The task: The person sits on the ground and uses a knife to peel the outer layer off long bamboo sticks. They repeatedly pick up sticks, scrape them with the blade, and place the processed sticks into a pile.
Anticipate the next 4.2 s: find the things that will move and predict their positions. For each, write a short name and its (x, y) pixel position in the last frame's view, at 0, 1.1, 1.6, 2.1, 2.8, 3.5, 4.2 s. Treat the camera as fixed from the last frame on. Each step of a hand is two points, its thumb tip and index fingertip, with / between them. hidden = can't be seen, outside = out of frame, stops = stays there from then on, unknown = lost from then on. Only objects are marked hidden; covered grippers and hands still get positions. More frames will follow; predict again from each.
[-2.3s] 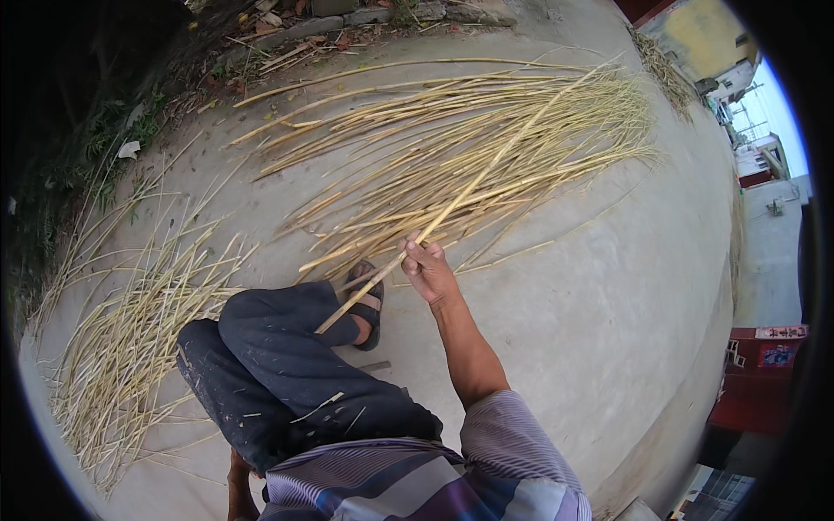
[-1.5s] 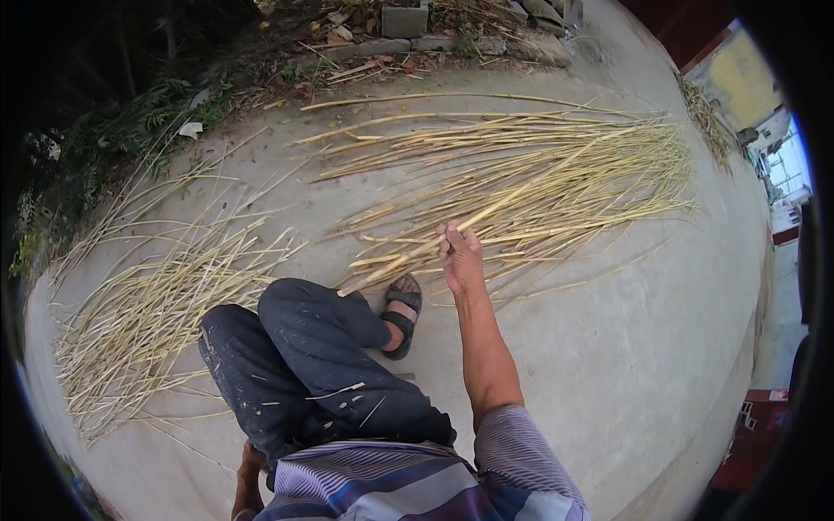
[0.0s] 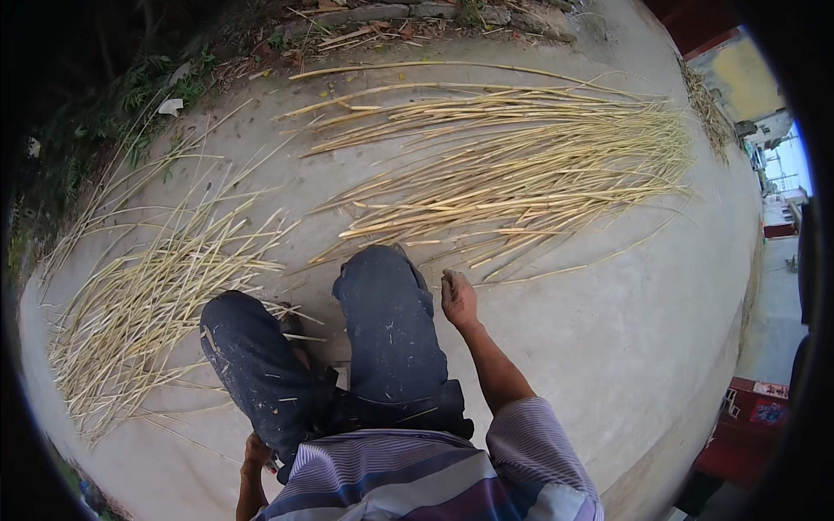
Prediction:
long bamboo stick: hidden hidden (444, 144) (434, 131) (235, 406) (190, 489) (219, 450)
knife with cloth-wrapped handle: (270, 464) hidden (228, 413) (154, 329) (157, 425) (158, 483) (168, 453)
left hand: (272, 439)/(269, 433) (262, 432)/(260, 427) (236, 400)/(234, 404) (162, 335)/(162, 342) (166, 449)/(165, 410) (177, 502)/(155, 465) (204, 466)/(158, 437)
right hand: (444, 281)/(445, 273) (348, 139)/(344, 123) (362, 185)/(364, 177) (320, 219)/(298, 199) (212, 424)/(167, 394) (201, 477)/(181, 456) (186, 473)/(164, 454)

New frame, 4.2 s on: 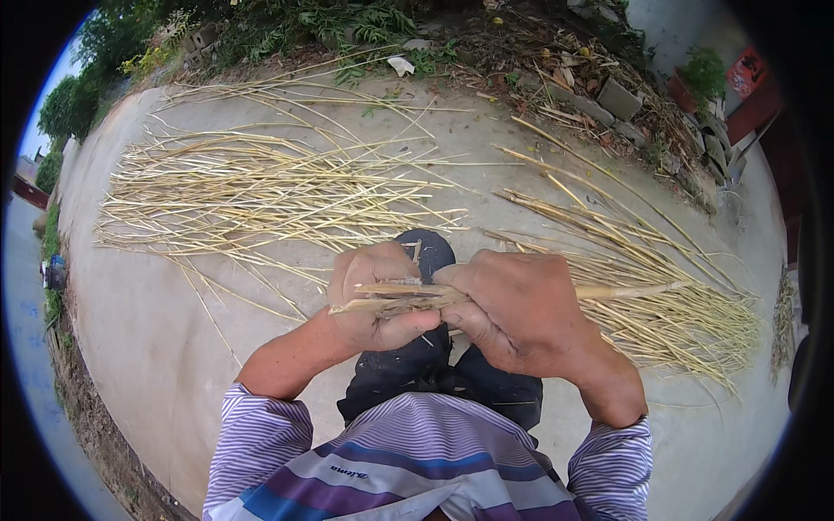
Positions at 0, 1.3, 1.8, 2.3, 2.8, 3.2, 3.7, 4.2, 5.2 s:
long bamboo stick: (586, 292) (559, 261) (419, 253) (394, 260) (404, 247) (388, 246) (393, 260) (382, 266) (349, 265)
knife with cloth-wrapped handle: (401, 292) (383, 246) (336, 247) (371, 255) (346, 245) (282, 239) (361, 257) (338, 256) (265, 255)
left hand: (444, 324)/(409, 272) (387, 260)/(378, 242) (341, 259)/(346, 246) (361, 264)/(356, 253) (362, 259)/(367, 247) (307, 251)/(323, 248) (383, 269)/(372, 249) (363, 280)/(347, 256) (289, 276)/(309, 257)
right hand: (448, 314)/(454, 283) (432, 265)/(448, 253) (428, 277)/(442, 263) (422, 274)/(429, 263) (433, 266)/(440, 254) (448, 270)/(452, 253) (430, 275)/(434, 264) (435, 284)/(433, 268) (418, 291)/(429, 277)

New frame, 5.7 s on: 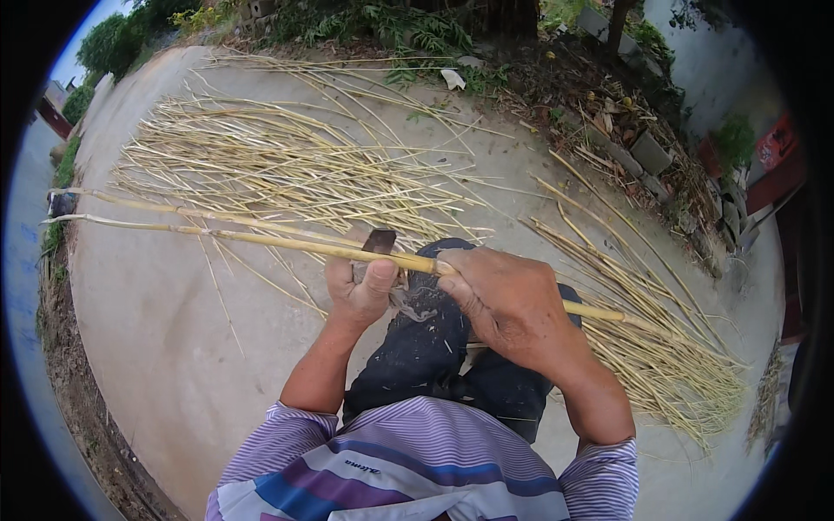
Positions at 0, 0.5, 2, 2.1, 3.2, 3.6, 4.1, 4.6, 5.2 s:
long bamboo stick: (407, 262) (358, 282) (361, 256) (351, 260) (357, 258) (347, 252) (338, 241) (331, 243) (330, 250)
knife with cloth-wrapped handle: (375, 253) (360, 278) (333, 250) (368, 257) (390, 258) (378, 255) (327, 235) (387, 252) (392, 258)
left hand: (383, 264)/(388, 249) (347, 297)/(365, 271) (346, 261)/(361, 257) (368, 262)/(380, 261) (389, 265)/(400, 269) (371, 257)/(386, 269) (331, 240)/(358, 257) (380, 254)/(390, 264) (381, 255)/(396, 273)
right hand: (451, 287)/(462, 276) (404, 304)/(415, 292) (425, 281)/(433, 278) (416, 280)/(426, 278) (412, 278)/(420, 275) (416, 275)/(420, 274) (433, 273)/(436, 273) (429, 274)/(439, 273) (436, 278)/(447, 278)

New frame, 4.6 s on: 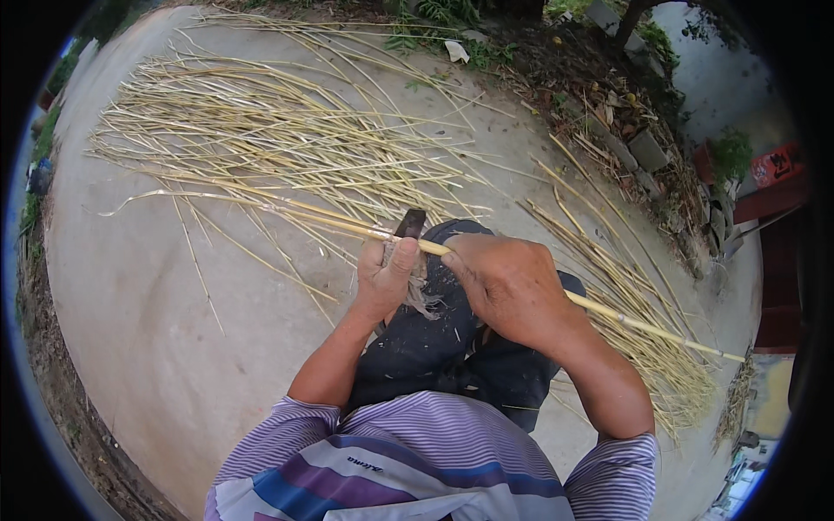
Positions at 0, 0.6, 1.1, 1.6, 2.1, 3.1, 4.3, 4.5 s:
long bamboo stick: (345, 224) (343, 232) (338, 217) (320, 223) (298, 220) (261, 224) (214, 245) (216, 217)
knife with cloth-wrapped handle: (408, 236) (411, 242) (397, 230) (395, 235) (387, 231) (397, 236) (367, 267) (355, 236)
left hand: (402, 239)/(408, 249) (402, 240)/(412, 259) (403, 237)/(412, 256) (376, 231)/(390, 252) (386, 235)/(397, 257) (388, 230)/(406, 263) (364, 252)/(381, 263) (361, 226)/(373, 236)
right hand: (466, 268)/(476, 267) (471, 272)/(482, 272) (467, 266)/(477, 266) (456, 264)/(469, 265) (453, 259)/(465, 260) (457, 253)/(465, 251) (427, 281)/(421, 282) (417, 276)/(412, 274)

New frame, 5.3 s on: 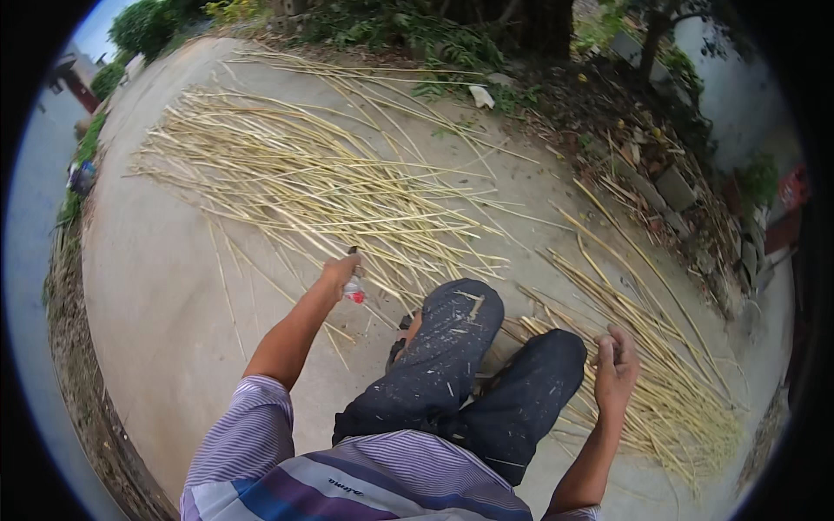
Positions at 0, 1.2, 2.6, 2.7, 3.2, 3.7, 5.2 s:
long tan bamboo stick: hidden (626, 364) (653, 327) (667, 322) (668, 344) (651, 412) (655, 420)
knife with cloth-wrapped handle: (353, 270) hidden (368, 271) (381, 243) (480, 253) (454, 332) (409, 323)
left hand: (359, 258)/(359, 268) (354, 318)/(356, 319) (371, 280)/(366, 277) (385, 254)/(379, 252) (491, 273)/(477, 261) (484, 367)/(458, 320) (457, 381)/(451, 322)
right hand: (603, 341)/(608, 330) (565, 342)/(572, 337) (593, 293)/(597, 283) (603, 288)/(608, 272) (602, 327)/(610, 302) (547, 393)/(562, 356) (540, 397)/(553, 366)

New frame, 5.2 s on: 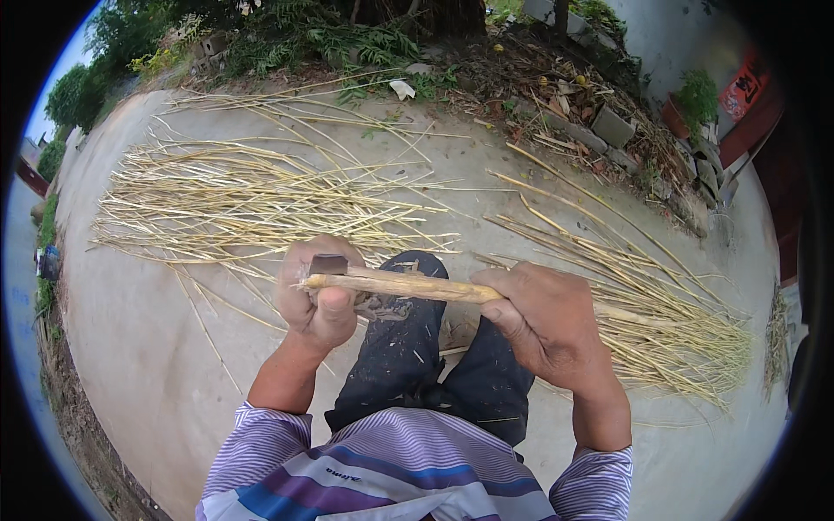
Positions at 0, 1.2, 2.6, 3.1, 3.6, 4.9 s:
long tan bamboo stick: (602, 310) (558, 307) (428, 286) (427, 293) (423, 284) (382, 297)
knife with cloth-wrapped handle: (326, 270) (392, 255) (401, 276) (393, 276) (327, 254) (366, 288)
left hand: (376, 310)/(367, 265) (384, 265)/(385, 253) (418, 291)/(402, 269) (409, 295)/(398, 271) (336, 284)/(362, 265) (373, 307)/(375, 281)
right hand: (468, 315)/(470, 282) (455, 291)/(457, 274) (444, 299)/(449, 295) (450, 308)/(458, 298) (462, 306)/(466, 288) (401, 311)/(414, 301)

